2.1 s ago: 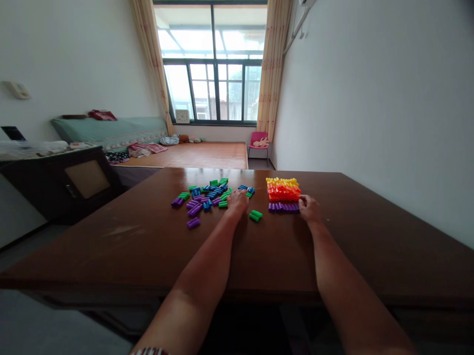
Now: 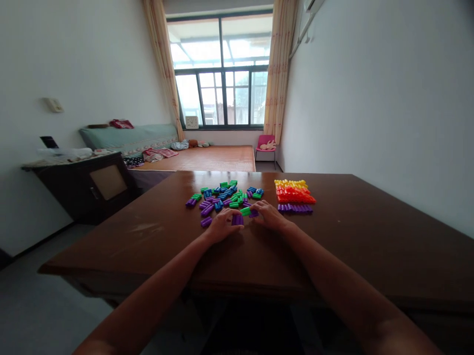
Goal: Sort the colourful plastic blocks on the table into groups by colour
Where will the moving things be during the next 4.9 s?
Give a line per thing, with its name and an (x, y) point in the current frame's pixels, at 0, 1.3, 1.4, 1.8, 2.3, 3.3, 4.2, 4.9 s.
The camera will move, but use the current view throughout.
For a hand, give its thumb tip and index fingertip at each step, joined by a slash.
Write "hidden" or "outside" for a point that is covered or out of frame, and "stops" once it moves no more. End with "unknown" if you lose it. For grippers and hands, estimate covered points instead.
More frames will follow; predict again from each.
purple plastic block: (238, 220) (284, 203) (285, 204) (285, 205) (284, 204) hidden hidden hidden
purple plastic block: (254, 213) (294, 206) (293, 206) (293, 206) (293, 205) hidden hidden hidden
purple plastic block: hidden hidden hidden hidden hidden hidden (211, 206) (231, 224)
purple plastic block: hidden hidden hidden hidden hidden hidden (224, 212) (243, 221)
left hand: (243, 228)/(242, 215) (288, 209)/(283, 200) (287, 211)/(284, 202) (283, 210)/(283, 202) (287, 209)/(284, 200) (213, 213)/(210, 211) (211, 203)/(215, 201) (229, 231)/(234, 221)
right hand: (255, 218)/(250, 211) (295, 201)/(301, 202) (292, 201)/(299, 203) (296, 207)/(296, 202) (296, 201)/(298, 198) (287, 205)/(286, 203) (227, 209)/(229, 211) (248, 227)/(244, 219)

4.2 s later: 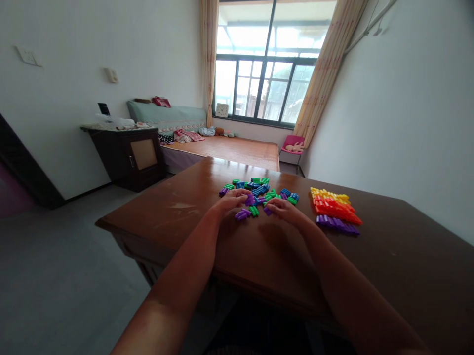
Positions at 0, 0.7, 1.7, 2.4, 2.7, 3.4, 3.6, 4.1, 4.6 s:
purple plastic block: (250, 200) (267, 224) (343, 216) (350, 222) (348, 220) hidden hidden hidden hidden
purple plastic block: (268, 211) (282, 225) (359, 228) (360, 226) (361, 226) (363, 231) stops
purple plastic block: hidden hidden (248, 210) (248, 210) (248, 210) (248, 210) (248, 210) (248, 215) (262, 222)
left hand: (253, 198)/(253, 196) (266, 230)/(270, 221) (343, 221)/(344, 210) (347, 226)/(347, 218) (348, 223)/(349, 213) (241, 203)/(239, 204) (244, 221)/(245, 209) (240, 219)/(245, 208) (246, 222)/(248, 214)
right hand: (267, 207)/(265, 209) (285, 232)/(281, 221) (360, 234)/(354, 223) (361, 234)/(352, 222) (366, 234)/(355, 220) (348, 220)/(340, 212) (294, 219)/(285, 214) (255, 218)/(247, 213) (262, 229)/(259, 217)

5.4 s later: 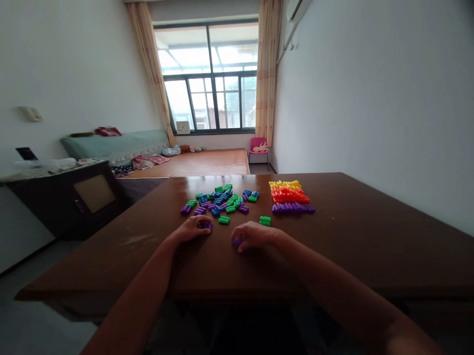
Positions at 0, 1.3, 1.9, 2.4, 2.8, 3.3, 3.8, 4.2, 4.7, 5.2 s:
purple plastic block: (207, 226) (306, 200) (307, 204) hidden hidden hidden hidden hidden hidden hidden
purple plastic block: (236, 242) (312, 207) (313, 207) (316, 211) (316, 211) (316, 211) (316, 211) (316, 211) (316, 211) hidden
purple plastic block: hidden hidden hidden hidden hidden hidden (214, 219) (212, 219) (211, 220) (215, 206)
purple plastic block: hidden hidden hidden hidden hidden hidden (222, 211) (222, 211) (217, 205) (279, 209)
left hand: (211, 231)/(212, 222) (308, 205)/(308, 199) (309, 209)/(307, 201) (254, 204)/(256, 198) (192, 205)/(195, 204) (208, 215)/(211, 207) (210, 209)/(214, 207) (211, 229)/(213, 217) (209, 227)/(210, 216) (220, 209)/(219, 201)
right hand: (240, 252)/(234, 239) (316, 211)/(311, 206) (316, 211)/(310, 206) (324, 207)/(319, 203) (328, 209)/(323, 206) (328, 211)/(324, 209) (316, 200)/(312, 195) (223, 213)/(218, 209) (218, 210)/(213, 201) (284, 214)/(283, 207)

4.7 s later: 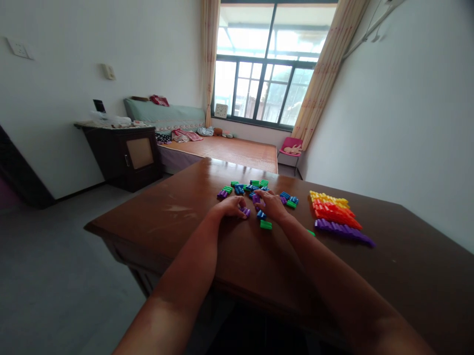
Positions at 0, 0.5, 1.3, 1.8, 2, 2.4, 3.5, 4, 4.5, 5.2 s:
purple plastic block: (245, 211) (253, 198) (325, 233) (322, 230) stops
purple plastic block: (256, 198) (327, 225) (333, 238) (335, 234) (335, 234) (335, 234) (335, 234) (335, 234) (335, 234) hidden
purple plastic block: hidden hidden hidden hidden hidden hidden (259, 207) (259, 207) (274, 207) (297, 206)
left hand: (245, 219)/(245, 207) (259, 204)/(259, 195) (324, 240)/(325, 237) (321, 225)/(320, 224) (279, 203)/(276, 201) (268, 206)/(267, 202) (311, 219)/(317, 217) (305, 216)/(310, 215) (266, 200)/(261, 197) (302, 209)/(302, 204)
right hand: (257, 204)/(253, 194) (335, 234)/(333, 224) (339, 243)/(336, 237) (345, 234)/(341, 231) (348, 233)/(341, 231) (347, 236)/(340, 232) (347, 231)/(349, 236) (343, 233)/(343, 233) (348, 233)/(343, 229) (342, 233)/(340, 228)

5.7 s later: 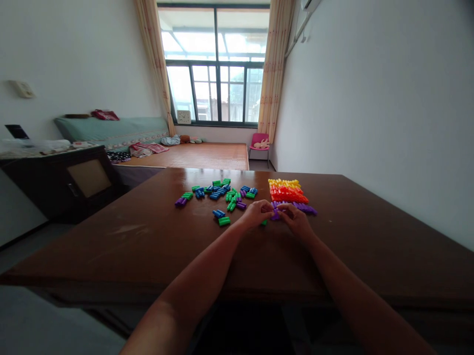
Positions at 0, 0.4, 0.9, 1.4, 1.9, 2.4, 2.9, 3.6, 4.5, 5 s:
purple plastic block: (275, 208) (277, 215) (275, 223) (277, 221) (279, 220) hidden hidden hidden hidden hidden
left hand: (278, 217)/(273, 213) (264, 210)/(265, 209) (273, 220)/(272, 217) (274, 227)/(277, 221) (275, 224)/(279, 224) (268, 215)/(269, 213) (272, 214)/(271, 211) (274, 217)/(274, 212) (218, 189)/(219, 185) (193, 209)/(197, 199)
right hand: (279, 213)/(278, 209) (279, 210)/(280, 210) (292, 205)/(292, 207) (287, 215)/(288, 212) (288, 216)/(288, 213) (287, 217)/(287, 214) (285, 214)/(285, 210) (282, 213)/(283, 207) (290, 210)/(290, 209) (248, 215)/(241, 209)

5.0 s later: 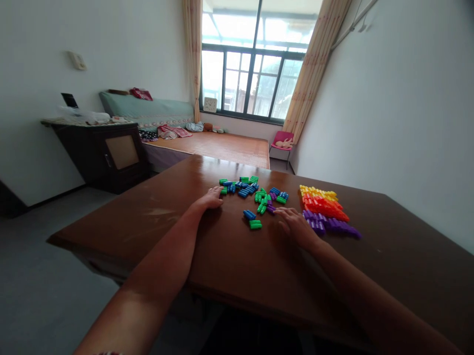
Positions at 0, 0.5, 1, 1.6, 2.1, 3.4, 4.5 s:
purple plastic block: (215, 195) (218, 196) (294, 212) (340, 232) (327, 226) hidden hidden
purple plastic block: (271, 209) (297, 212) (337, 235) (342, 235) (339, 231) (339, 236) (339, 236)
purple plastic block: (273, 196) (273, 196) (273, 196) (273, 196) hidden (268, 208) (250, 199)
left hand: (221, 202)/(225, 192) (220, 201)/(221, 193) (295, 219)/(298, 207) (336, 238)/(335, 228) (312, 207)/(309, 205) (271, 214)/(269, 208) (254, 203)/(254, 196)
right hand: (282, 222)/(274, 213) (298, 217)/(294, 208) (334, 240)/(334, 234) (347, 240)/(340, 234) (350, 232)/(345, 227) (277, 213)/(275, 204) (266, 208)/(265, 199)

